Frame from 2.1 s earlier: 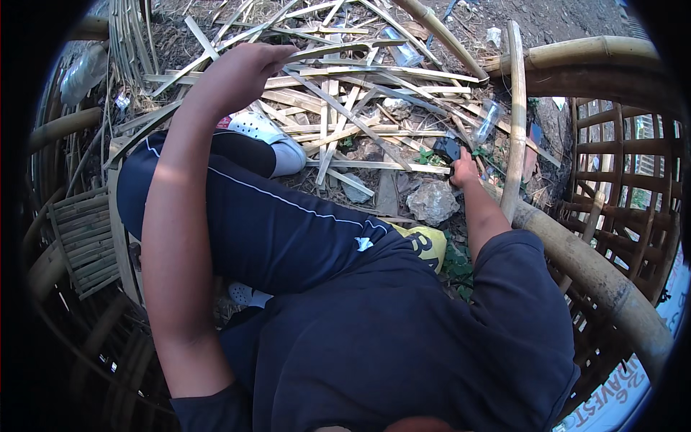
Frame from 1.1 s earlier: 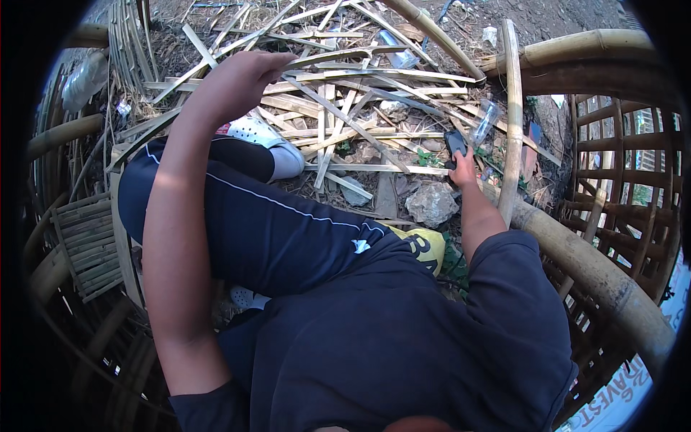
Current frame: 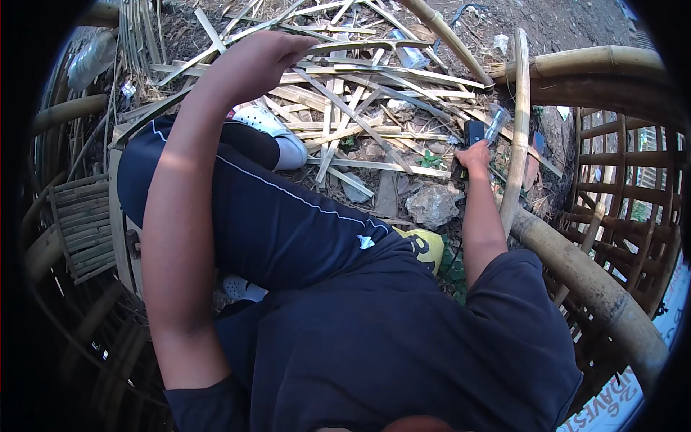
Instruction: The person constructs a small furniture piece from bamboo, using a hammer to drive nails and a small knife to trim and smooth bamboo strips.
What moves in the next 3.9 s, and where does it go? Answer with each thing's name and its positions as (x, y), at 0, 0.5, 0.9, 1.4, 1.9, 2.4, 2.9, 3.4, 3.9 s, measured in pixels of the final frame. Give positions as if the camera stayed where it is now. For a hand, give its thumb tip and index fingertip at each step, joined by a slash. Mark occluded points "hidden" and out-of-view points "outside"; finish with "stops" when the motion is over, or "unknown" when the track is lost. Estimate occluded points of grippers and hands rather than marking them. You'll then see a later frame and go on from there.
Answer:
black box-shaped device with cable: (474, 135) (395, 137) (370, 182) (372, 187) (375, 185) (384, 197) stops
bamboo strip with a knobby node: (294, 51) (284, 51) (283, 52) (282, 54) (288, 51) (285, 53) (286, 50) (281, 52) (279, 55)
left hand: (299, 53)/(315, 41) (284, 55)/(306, 39) (284, 57)/(306, 40) (288, 58)/(302, 42) (292, 55)/(308, 40) (284, 56)/(308, 37) (290, 53)/(308, 39) (283, 56)/(303, 40) (284, 57)/(304, 40)
right hand: (456, 152)/(487, 142) (402, 164)/(420, 133) (385, 207)/(395, 175) (385, 210)/(394, 181) (384, 207)/(394, 179) (352, 194)/(359, 186) (346, 185)/(347, 187) (350, 165)/(351, 165) (360, 182)/(368, 167)

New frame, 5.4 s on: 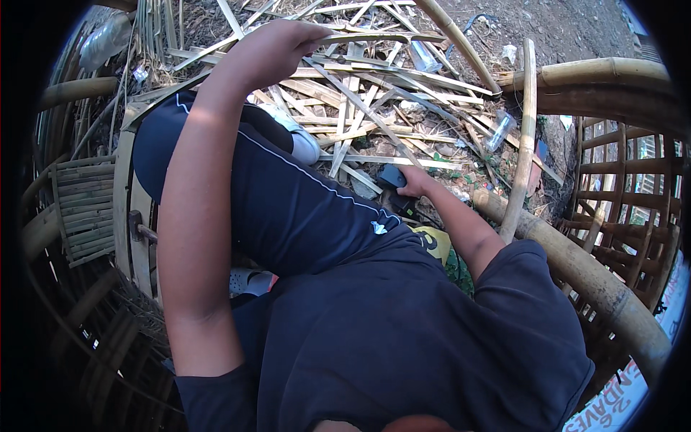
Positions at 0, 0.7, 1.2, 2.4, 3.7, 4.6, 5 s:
bamboo strip with a knobby node: (307, 41) (312, 41) (316, 46) (315, 49) (291, 40) (49, 258) (309, 37)
left hand: (313, 43)/(327, 32) (318, 43)/(329, 32) (319, 44)/(335, 35) (326, 51)/(337, 43) (315, 36)/(342, 20) unknown
right hand: (398, 191)/(399, 171) (401, 192)/(400, 174) (429, 157)/(426, 167) (416, 149)/(424, 136) (422, 138)/(420, 128) (403, 100)/(403, 101) (388, 128)/(399, 119)

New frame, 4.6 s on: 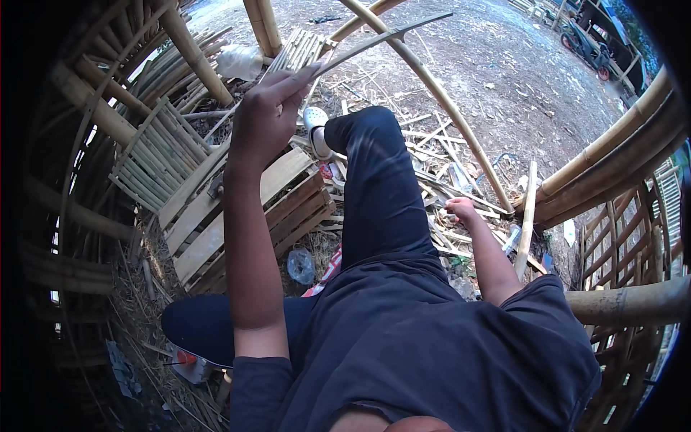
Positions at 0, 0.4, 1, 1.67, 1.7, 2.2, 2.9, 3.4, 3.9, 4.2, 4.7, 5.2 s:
bamboo strip with a knobby node: (313, 73) (431, 110) (436, 142) (426, 152) (425, 152) (424, 149) (423, 143) (418, 157) (417, 158) (412, 160) (411, 157) (417, 153)
left hand: (306, 88)/(319, 62) (429, 115)/(449, 106) (435, 148)/(456, 145) (429, 160)/(448, 158) (429, 160)/(448, 158) unknown
right hand: (444, 203)/(444, 204) (428, 227)/(437, 224) (483, 205)/(481, 199) (447, 244)/(451, 239) (449, 246)/(453, 241) (478, 229)/(477, 232) (435, 245)/(445, 239) (486, 257)/(485, 257) (439, 247)/(446, 246) (433, 245)/(439, 241) (435, 241)/(437, 241) (393, 231)/(399, 234)

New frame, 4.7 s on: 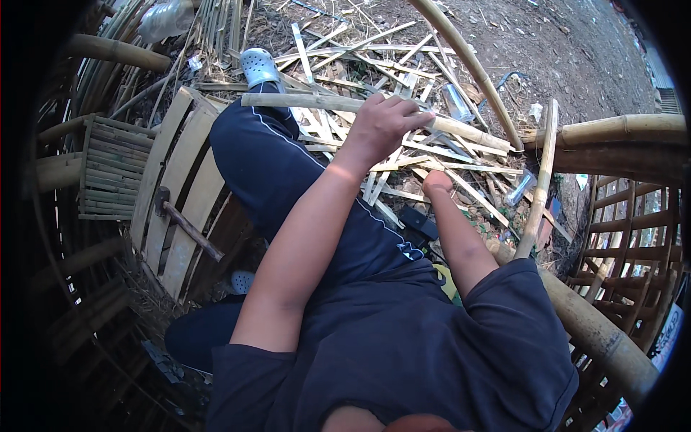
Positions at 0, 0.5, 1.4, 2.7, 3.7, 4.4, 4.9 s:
bamboo strip with a knobby node: (383, 111) (391, 106) (386, 107) (384, 87) (385, 77) (388, 81) (382, 53)
left hand: (408, 121)/(433, 118) (416, 115)/(438, 113) (406, 115)/(431, 112) (400, 92)/(427, 84) (399, 82)/(423, 74) (406, 88)/(427, 81) (394, 61)/(416, 49)
right hand: (430, 180)/(433, 179) (378, 174)/(387, 174) (421, 159)/(429, 151) (387, 147)/(398, 146) (388, 151)/(395, 153) (379, 157)/(387, 160) (394, 147)/(396, 139)

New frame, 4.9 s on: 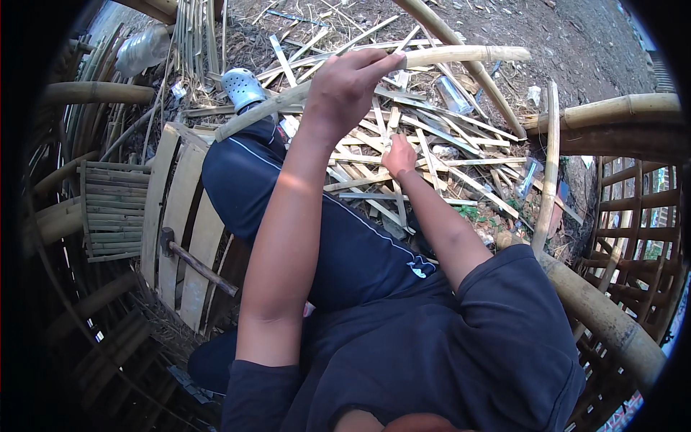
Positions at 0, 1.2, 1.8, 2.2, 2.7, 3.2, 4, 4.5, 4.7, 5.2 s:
bamboo strip with a knobby node: (365, 67) (237, 25) (240, 38) (243, 36) (233, 41) (238, 34) (271, 37) (303, 41) (313, 39) (172, 5)
thin flat bamboo strip: hidden hidden hidden hidden hidden (412, 165) (453, 92) (377, 57) (380, 32) outside
left hand: (380, 73)/(402, 57) (256, 27)/(256, 2) (257, 37)/(260, 10) (257, 34)/(261, 10) (248, 35)/(250, 9) (253, 30)/(251, 10) (285, 38)/(287, 21) (308, 42)/(320, 29) (318, 47)/(328, 32) (182, 10)/outside
right hand: (392, 152)/(393, 143) (415, 151)/(416, 147) (403, 170)/(404, 167) (388, 149)/(391, 144) (380, 137)/(382, 128) (386, 143)/(388, 126) (454, 101)/(456, 87) (384, 72)/(383, 55) (386, 44)/(385, 27) outside

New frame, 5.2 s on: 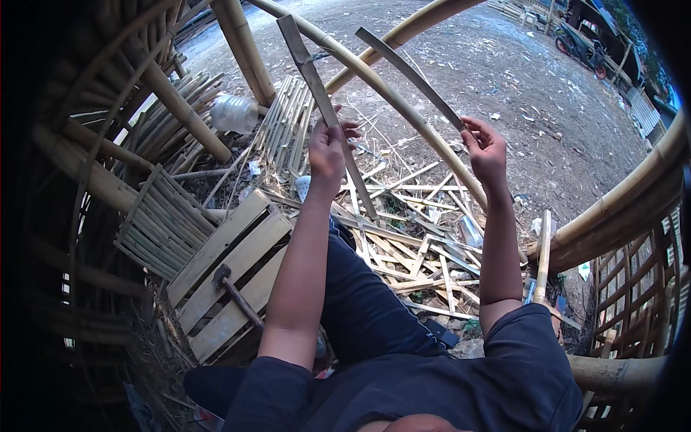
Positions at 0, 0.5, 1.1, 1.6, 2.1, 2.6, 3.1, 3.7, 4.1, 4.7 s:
bamboo strip with a knobby node: (329, 117) (93, 244) (127, 347) (116, 331) (172, 342) (190, 339) (183, 330) (201, 341) (205, 339) (207, 339)
thin flat bamboo strip: (459, 124) (322, 123) (189, 223) (151, 264) (181, 258) (186, 269) (193, 262) (212, 263) (220, 260) (223, 258)
left hand: (336, 125)/(340, 107) (109, 250)/(100, 231) (130, 345)/(117, 334) (130, 338)/(119, 327) (179, 345)/(162, 330) (195, 338)/(181, 323) (188, 330)/(173, 317) (204, 332)/(194, 319) (209, 334)/(199, 321) (210, 331)/(197, 319)
right hand: (462, 132)/(461, 118) (348, 123)/(341, 107) (215, 199)/(205, 180) (173, 235)/(167, 228) (209, 250)/(200, 239) (217, 258)/(203, 256) (224, 252)/(210, 250) (239, 254)/(226, 257) (243, 250)/(234, 254) (247, 300)/(264, 289)

